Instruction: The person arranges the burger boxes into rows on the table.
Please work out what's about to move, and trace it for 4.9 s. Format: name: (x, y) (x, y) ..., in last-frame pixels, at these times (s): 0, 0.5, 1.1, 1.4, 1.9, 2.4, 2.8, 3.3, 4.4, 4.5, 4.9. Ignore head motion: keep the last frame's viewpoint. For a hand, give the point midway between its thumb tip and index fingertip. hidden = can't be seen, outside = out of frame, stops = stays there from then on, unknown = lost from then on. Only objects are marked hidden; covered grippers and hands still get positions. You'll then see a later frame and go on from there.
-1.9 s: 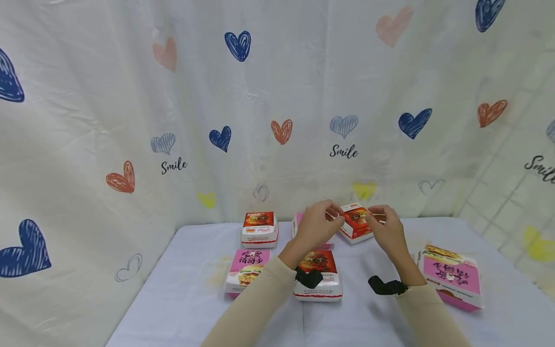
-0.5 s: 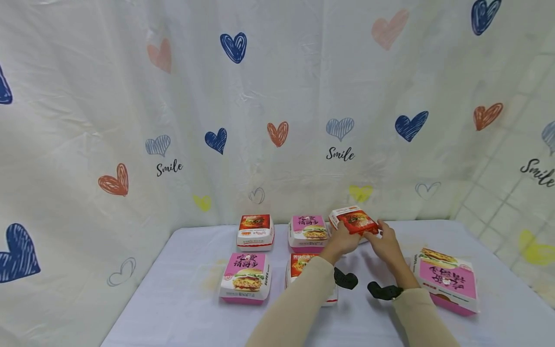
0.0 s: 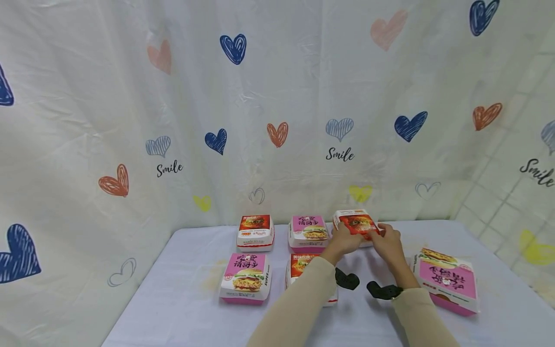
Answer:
red and white burger box: (356, 227) (358, 229) (362, 232) stops

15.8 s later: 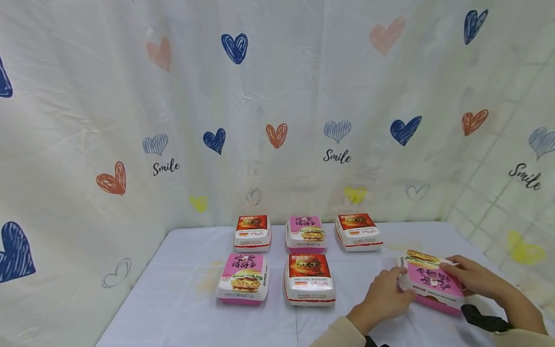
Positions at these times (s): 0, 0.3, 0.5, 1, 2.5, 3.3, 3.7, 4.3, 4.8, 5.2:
pink and white burger box: (432, 280) (425, 280) (421, 280) (414, 279) (400, 276) (399, 277) (398, 277) (397, 276) (394, 275) (392, 274)
left hand: (421, 283) (414, 277) (410, 275) (404, 274) (392, 272) (390, 274) (394, 274) (396, 277) (392, 273) (390, 273)

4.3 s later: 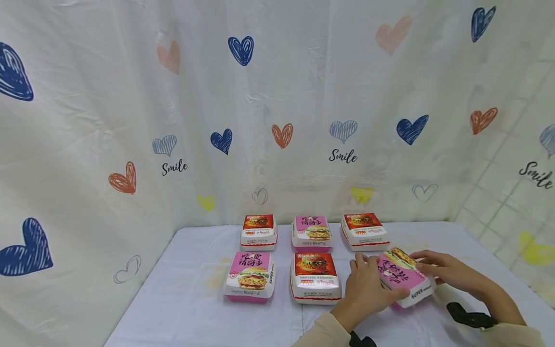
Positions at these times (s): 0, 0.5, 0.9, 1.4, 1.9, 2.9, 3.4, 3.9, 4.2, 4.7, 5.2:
pink and white burger box: (403, 276) (401, 274) (399, 274) (397, 273) (394, 273) stops
left hand: (403, 276) (398, 272) (397, 272) (394, 271) (392, 272) (387, 268) (383, 268) (382, 268) (386, 268) (396, 272) (398, 275)

